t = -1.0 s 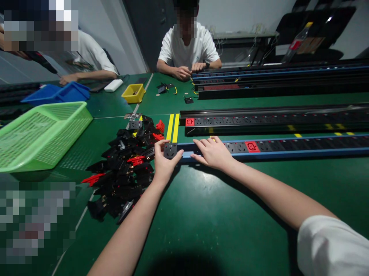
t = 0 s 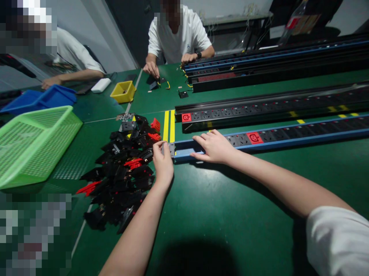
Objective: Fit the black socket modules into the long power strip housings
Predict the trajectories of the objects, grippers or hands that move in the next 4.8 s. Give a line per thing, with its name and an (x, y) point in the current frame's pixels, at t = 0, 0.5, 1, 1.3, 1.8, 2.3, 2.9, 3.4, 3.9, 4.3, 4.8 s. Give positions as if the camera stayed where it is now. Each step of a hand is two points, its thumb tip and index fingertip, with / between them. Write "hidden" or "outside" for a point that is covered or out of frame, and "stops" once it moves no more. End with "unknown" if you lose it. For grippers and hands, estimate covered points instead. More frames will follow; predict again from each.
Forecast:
black socket module: (171, 150) (171, 150) (174, 149) (174, 149) (179, 148) (179, 148) (180, 148) (186, 148) (194, 147) stops
left hand: (166, 144)/(166, 143) (166, 144)/(168, 141) (175, 146)/(173, 140) (176, 146)/(172, 141) (179, 147)/(176, 139) (182, 147)/(175, 139) (183, 147)/(173, 151) (185, 148)/(176, 155) (179, 145)/(172, 156) stops
right hand: (191, 155)/(194, 139) (199, 157)/(194, 137) (198, 158)/(194, 137) (199, 158)/(194, 137) (198, 158)/(194, 137) (199, 158)/(195, 137) (204, 161)/(189, 135) (203, 162)/(188, 133) (204, 166)/(187, 137) (203, 158)/(185, 142) (203, 158)/(186, 150)

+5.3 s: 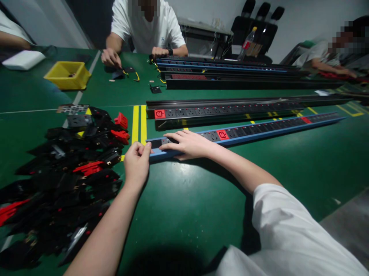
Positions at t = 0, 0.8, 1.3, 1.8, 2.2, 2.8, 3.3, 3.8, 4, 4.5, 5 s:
red socket module: (120, 135) (120, 135) (121, 135) (120, 135) (120, 134) (141, 138) (141, 141) (141, 140) (139, 141) (141, 144) (138, 142)
left hand: (152, 144)/(142, 155) (133, 142)/(129, 137) (133, 141)/(119, 133) (130, 142)/(117, 134) (133, 143)/(120, 132) (137, 144)/(137, 135) (138, 145)/(141, 143) (140, 144)/(137, 137) (144, 144)/(139, 136) (146, 145)/(139, 135) (136, 143)/(128, 131)
right hand: (177, 155)/(162, 148) (177, 156)/(169, 147) stops

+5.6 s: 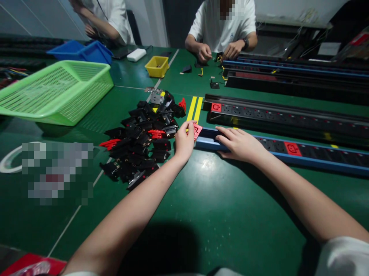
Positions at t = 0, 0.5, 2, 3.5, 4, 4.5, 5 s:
red socket module: (195, 131) (194, 130) (198, 133) (215, 135) (215, 138) (213, 139) (219, 140)
left hand: (191, 122)/(196, 123) (191, 125)/(194, 126) (198, 130)/(196, 124) (206, 132)/(200, 130) (200, 130)/(196, 129) stops
right hand: (220, 150)/(218, 140) (220, 150)/(218, 139) (221, 150)/(217, 139) (221, 151)/(215, 128) (223, 149)/(212, 132) (223, 147)/(210, 137) (221, 148)/(214, 139)

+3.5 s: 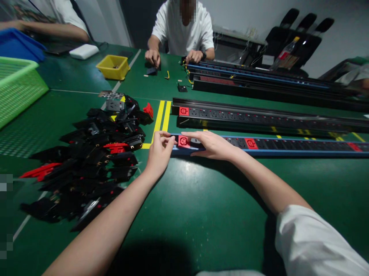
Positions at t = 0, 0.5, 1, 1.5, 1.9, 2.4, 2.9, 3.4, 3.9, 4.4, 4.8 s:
black socket module: (113, 105) (113, 105) (113, 105) (113, 105) (113, 105) (121, 108) (130, 112) (139, 115) (157, 108) (179, 114) (181, 110)
left hand: (175, 138)/(169, 137) (169, 137)/(165, 135) (169, 139)/(165, 134) (170, 139)/(165, 135) (167, 135)/(164, 132) (136, 97)/(126, 89) (140, 108)/(135, 104) (148, 118)/(142, 113) (156, 108)/(152, 107) (178, 119)/(171, 111) (179, 115)/(174, 107)
right hand: (192, 155)/(182, 134) (194, 154)/(180, 138) (195, 151)/(180, 143) (193, 152)/(184, 144) stops

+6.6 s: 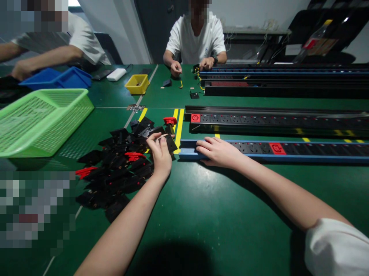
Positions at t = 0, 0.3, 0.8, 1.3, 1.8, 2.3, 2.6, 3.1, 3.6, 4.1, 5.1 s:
black socket module: (170, 143) (176, 147) (176, 145) (175, 147) (177, 147) (177, 146) (177, 146) (178, 146) (183, 146) (184, 145) (191, 149)
left hand: (163, 139)/(161, 136) (172, 139)/(170, 139) (177, 142)/(174, 131) (171, 141)/(175, 140) (172, 140)/(175, 139) (171, 139)/(175, 139) (171, 139)/(175, 140) (172, 139)/(177, 136) (181, 143)/(181, 136) (186, 145)/(182, 137) (187, 146)/(180, 142)
right hand: (203, 159)/(198, 151) (203, 160)/(198, 151) (203, 160)/(198, 151) (203, 160)/(199, 151) (203, 159)/(199, 151) (203, 159)/(199, 151) (203, 159)/(199, 151) (203, 159)/(198, 151) (204, 159)/(198, 151) (203, 159)/(194, 143) (202, 160)/(189, 141)

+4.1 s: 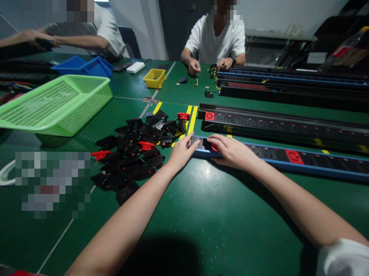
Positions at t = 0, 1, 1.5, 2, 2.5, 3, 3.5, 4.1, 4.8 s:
black socket module: (197, 142) (204, 145) (206, 145) hidden hidden hidden hidden hidden hidden
red socket module: (147, 146) (147, 146) (147, 146) (147, 146) (148, 146) (154, 146) (156, 146) (159, 146) (173, 138)
left hand: (199, 142)/(195, 133) (200, 143)/(193, 138) (198, 140)/(191, 136) (187, 139)/(183, 133) (154, 144)/(138, 144) (164, 147)/(149, 150) (164, 148)/(148, 149) (169, 145)/(152, 147) (175, 147)/(170, 130)
right hand: (214, 157)/(207, 141) (214, 158)/(203, 137) (214, 159)/(202, 139) (213, 158)/(200, 142) (214, 158)/(200, 143) (214, 158)/(200, 143) (214, 158)/(198, 145) stops

